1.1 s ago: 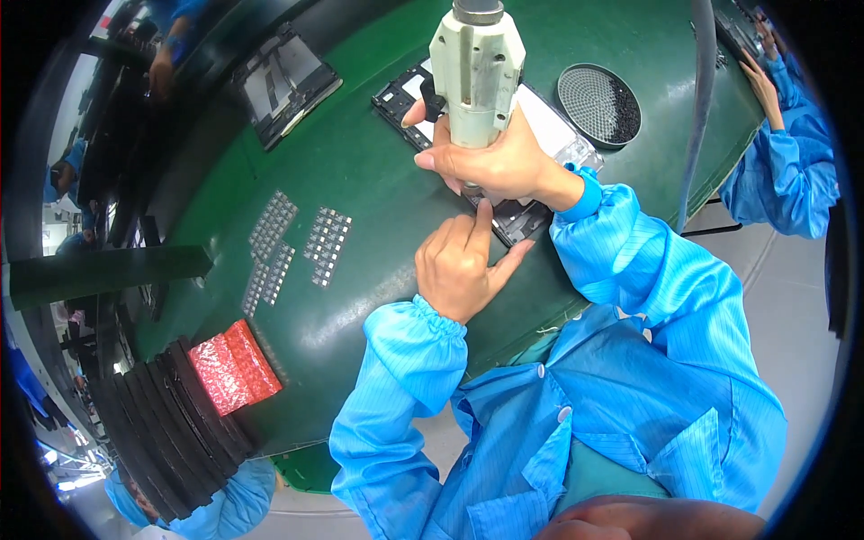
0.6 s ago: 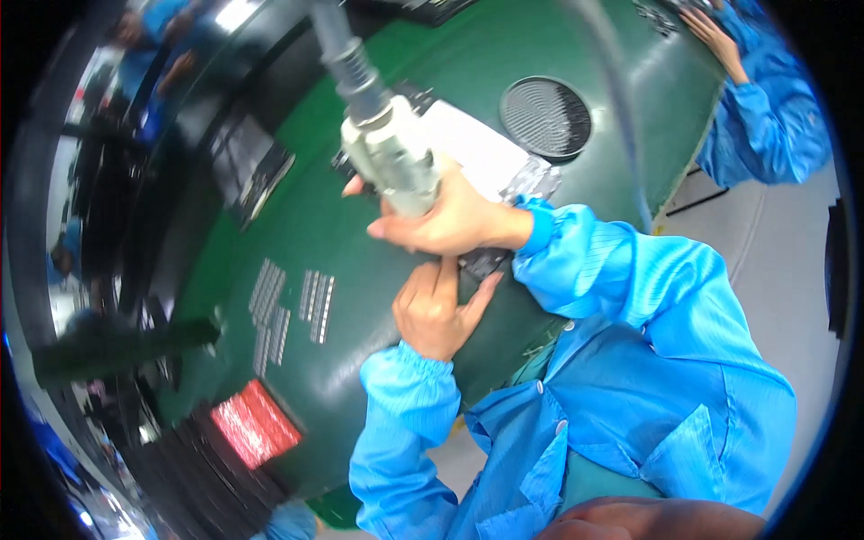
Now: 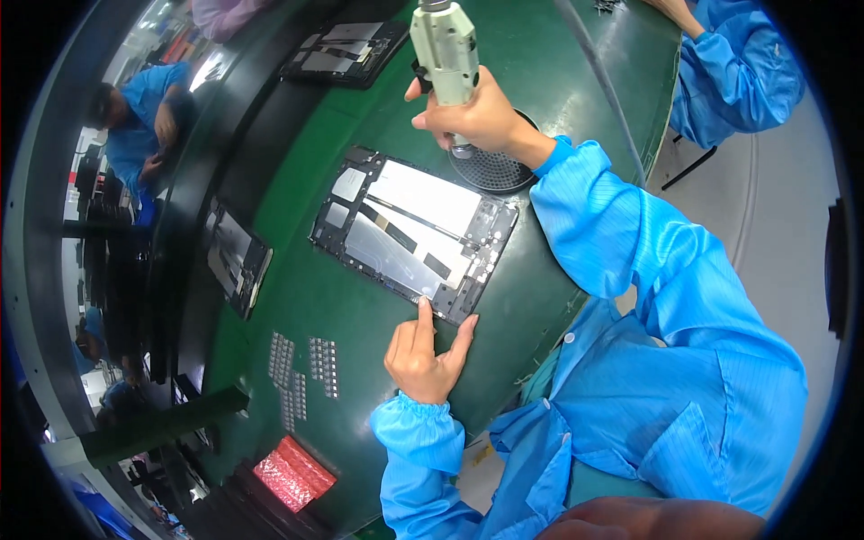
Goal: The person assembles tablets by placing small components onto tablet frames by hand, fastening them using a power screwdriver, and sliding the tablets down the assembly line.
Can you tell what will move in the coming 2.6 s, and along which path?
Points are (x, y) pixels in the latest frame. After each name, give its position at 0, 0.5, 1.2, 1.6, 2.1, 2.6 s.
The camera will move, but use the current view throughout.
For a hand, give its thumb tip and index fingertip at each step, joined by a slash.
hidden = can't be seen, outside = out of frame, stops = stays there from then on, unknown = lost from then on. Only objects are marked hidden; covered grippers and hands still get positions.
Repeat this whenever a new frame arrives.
cream power screwdriver: (447, 61) (441, 63) (366, 213) (374, 218) (381, 231) (441, 112)
black tablet frame with silver panels: (413, 232) (413, 232) (413, 232) (413, 232) (413, 232) (365, 227)
left hand: (463, 319)/(426, 297) (466, 319)/(426, 297) (469, 313)/(445, 295) (471, 313)/(445, 293) (472, 314)/(449, 299) (434, 285)/(398, 267)
right hand: (420, 118)/(417, 102) (419, 123)/(412, 105) (360, 306)/(337, 278) (367, 306)/(341, 275) (374, 313)/(340, 276) (395, 200)/(377, 159)

